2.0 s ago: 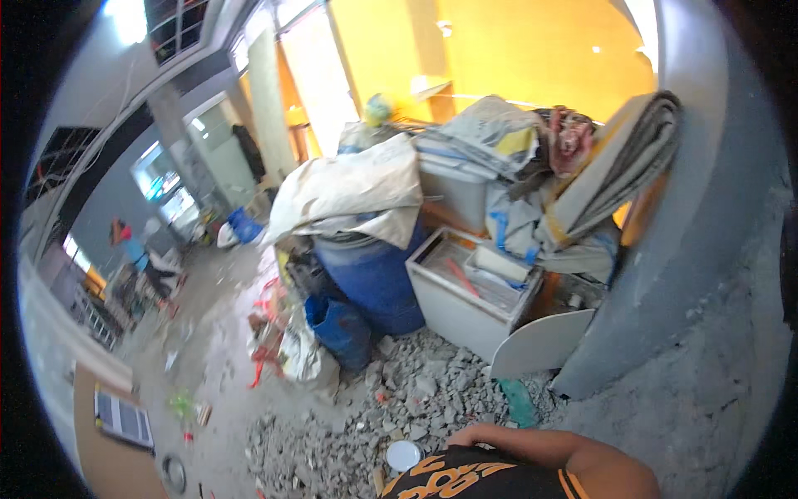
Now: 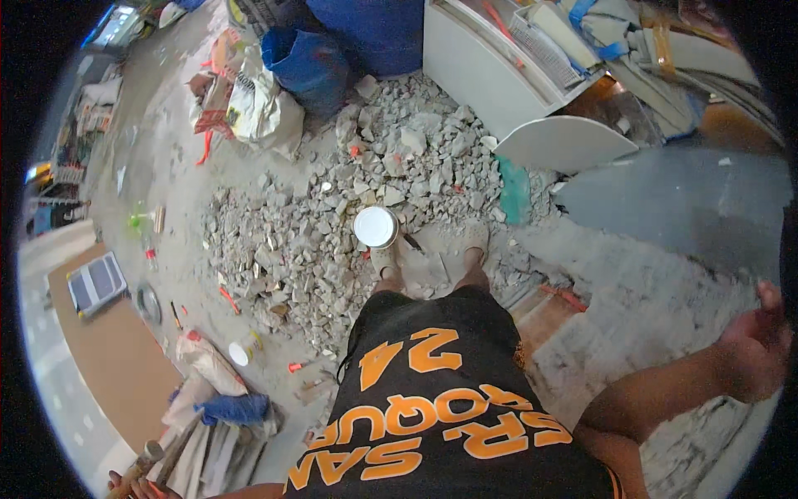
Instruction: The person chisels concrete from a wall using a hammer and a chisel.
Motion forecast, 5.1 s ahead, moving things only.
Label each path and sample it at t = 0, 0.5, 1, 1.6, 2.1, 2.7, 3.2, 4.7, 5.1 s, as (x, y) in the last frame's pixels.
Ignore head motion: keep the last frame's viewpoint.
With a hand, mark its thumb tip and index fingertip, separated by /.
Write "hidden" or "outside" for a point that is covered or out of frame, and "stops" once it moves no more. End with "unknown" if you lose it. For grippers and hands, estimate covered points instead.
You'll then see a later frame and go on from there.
claw hammer with wooden handle: (133, 472) (82, 356) (208, 193) (470, 305) (550, 260) (443, 315) (458, 308) (446, 197) (448, 162)
chisel with orange hand guard: (156, 482) (110, 378) (192, 280) (437, 296) (532, 241) (566, 173) (537, 284) (573, 300) (551, 285)

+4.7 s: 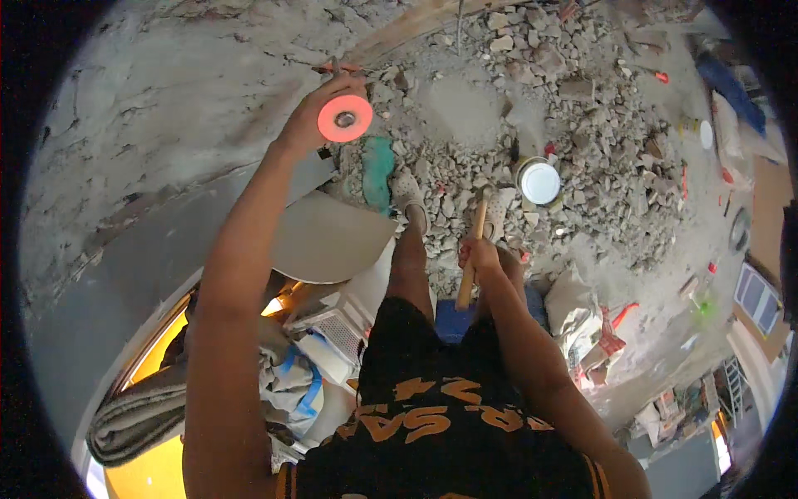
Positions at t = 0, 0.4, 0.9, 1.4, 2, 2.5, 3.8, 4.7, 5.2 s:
claw hammer with wooden handle: (478, 232) (460, 251) (461, 191) (468, 161) (469, 162) (460, 161) (459, 163) (454, 157) (433, 127)
chisel with orange hand guard: (344, 117) (378, 133) (437, 111) (433, 109) (430, 98) (415, 127) (364, 112) (372, 112) (369, 97)
left hand: (358, 121)/(364, 104) (385, 125)/(391, 116) (436, 104)/(440, 96) (431, 100)/(434, 96) (429, 96)/(423, 90) (420, 122)/(416, 119) (370, 106)/(364, 102) (380, 110)/(372, 101) (379, 95)/(372, 88)
right hand: (466, 239)/(463, 244) (452, 264)/(453, 269) (458, 207)/(458, 211) (462, 180)/(465, 185) (458, 174)/(460, 179) (452, 174)/(457, 181) (452, 175)/(458, 183) (447, 168)/(451, 174) (427, 141)/(423, 151)

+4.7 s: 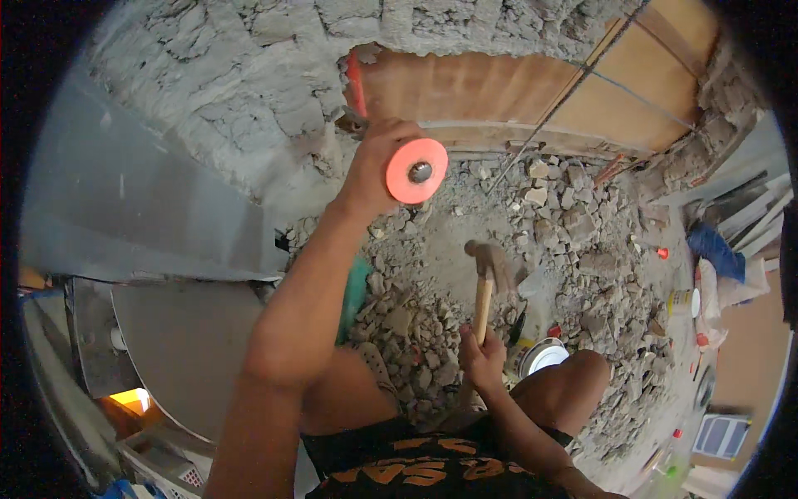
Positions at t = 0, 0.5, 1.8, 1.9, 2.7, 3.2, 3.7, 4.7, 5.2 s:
claw hammer with wooden handle: (481, 312) (484, 248) (561, 367) (493, 266) (498, 267) (456, 253) (442, 255) (421, 243) (430, 238)
chisel with orange hand guard: (415, 170) (420, 148) (405, 158) (413, 152) (392, 154) (383, 154) (381, 160) (371, 155) (384, 155)
left hand: (429, 174)/(429, 147) (434, 153)/(435, 133) (416, 166)/(413, 141) (417, 164)/(412, 139) (404, 161)/(400, 135) (395, 166)/(392, 141) (396, 169)/(393, 142) (388, 163)/(387, 140) (390, 161)/(390, 136)
right hand: (466, 326)/(467, 337) (468, 268)/(450, 285) (464, 310)/(468, 302) (432, 279)/(434, 278) (442, 276)/(447, 278) (423, 273)/(426, 273) (417, 272)/(421, 279) (406, 262)/(407, 259) (413, 264)/(418, 275)

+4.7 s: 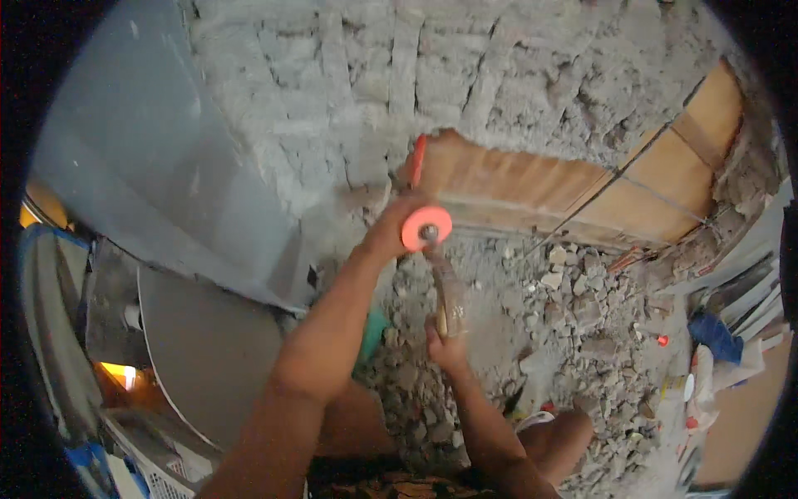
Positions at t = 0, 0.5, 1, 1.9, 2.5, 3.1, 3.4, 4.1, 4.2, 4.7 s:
claw hammer with wooden handle: (446, 312) (455, 308) (488, 333) (495, 336) (500, 324) (506, 322) (522, 352) (519, 398) (452, 310) (456, 309)
chisel with orange hand guard: (425, 228) (435, 230) (435, 226) (475, 270) (472, 276) (441, 255) (428, 258) (431, 241) (431, 234) (426, 230)
left hand: (437, 238)/(442, 219) (438, 236)/(444, 215) (439, 236)/(442, 212) (469, 272)/(480, 256) (478, 286)/(488, 267) (454, 261)/(462, 245) (440, 259)/(444, 237) (443, 251)/(441, 226) stops
right hand: (431, 326)/(431, 324) (436, 328)/(438, 338) (446, 332)/(447, 329) (458, 326)/(461, 329) (470, 320)/(471, 325) (471, 315)/(473, 321) (472, 333)/(470, 334) (459, 345)/(459, 343) (444, 331)/(447, 328) (455, 331)/(455, 328)

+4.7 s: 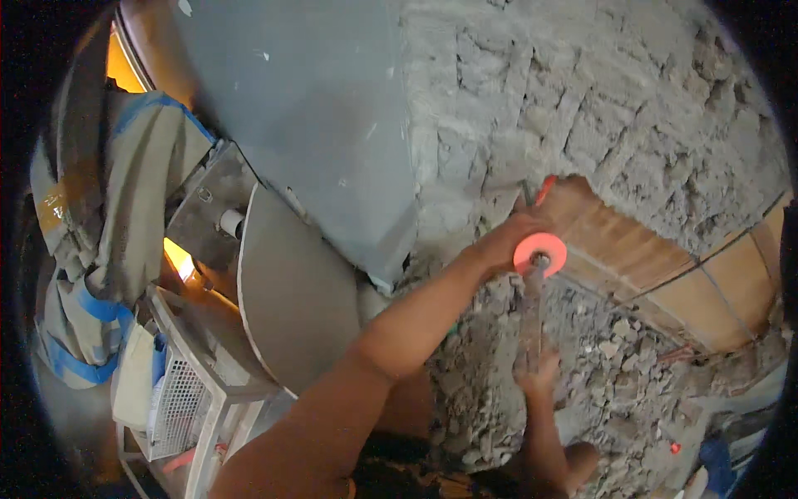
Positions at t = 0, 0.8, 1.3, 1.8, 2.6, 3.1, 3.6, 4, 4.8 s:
claw hammer with wooden handle: (532, 334) (558, 423) (538, 322) (510, 321) (505, 309) (481, 308) (454, 349) (464, 367) (451, 357)
chisel with orange hand guard: (539, 254) (544, 257) (538, 250) (526, 244) (521, 240) (505, 225) (513, 231) (514, 227) (503, 221)
left hand: (546, 272)/(555, 255) (549, 269)/(554, 251) (546, 269)/(548, 249) (540, 252)/(546, 233) (536, 242)/(542, 234) (527, 230)/(536, 222) (521, 233)/(530, 224) (531, 230)/(543, 215) (522, 225)/(524, 206)
right hand: (524, 353)/(524, 351) (538, 366)/(540, 360) (527, 351)/(525, 358) (512, 343)/(517, 343) (490, 345)/(502, 333) (485, 339)/(501, 323) (476, 351)/(492, 333) (488, 358)/(509, 344) (477, 351)/(498, 332)

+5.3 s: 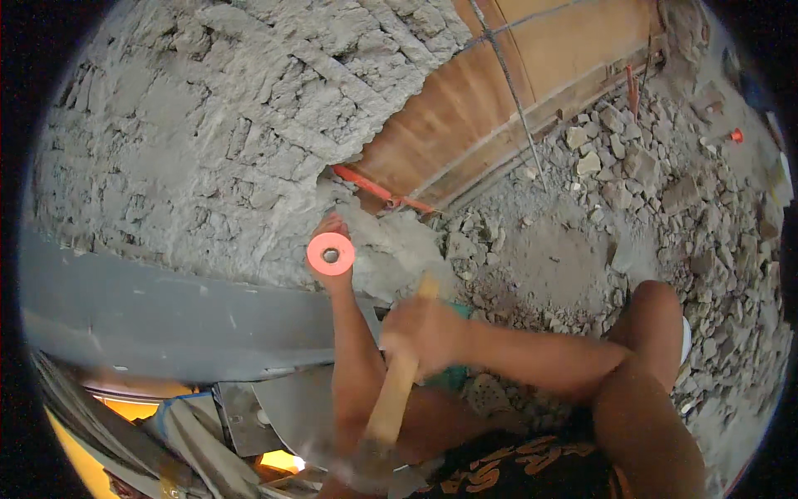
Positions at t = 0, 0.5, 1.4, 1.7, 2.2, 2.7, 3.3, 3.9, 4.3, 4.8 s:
claw hammer with wooden handle: (393, 399) (401, 278) (391, 295) (397, 270) (485, 351) (565, 263) (500, 273) (498, 276) (452, 269) (477, 254)
chisel with orange hand guard: (330, 253) (346, 243) (336, 241) (339, 244) (349, 247) (490, 241) (384, 238) (377, 238) (381, 239) (388, 236)
left hand: (345, 230)/(338, 217) (344, 236)/(343, 222) (347, 248)/(346, 238) (345, 235)/(342, 224) (366, 219)/(358, 222) (494, 245)/(491, 225) (399, 238)/(389, 217) (392, 236)/(379, 216) (397, 238)/(383, 220) (401, 233)/(389, 220)
right hand: (402, 346)/(391, 327) (418, 309)/(416, 290) (421, 317)/(419, 296) (421, 295)/(418, 276) (497, 367)/(491, 350) (537, 301)/(547, 302) (488, 297)/(496, 296) (452, 289)/(453, 283) (450, 295)/(448, 283) (454, 278)/(456, 276)

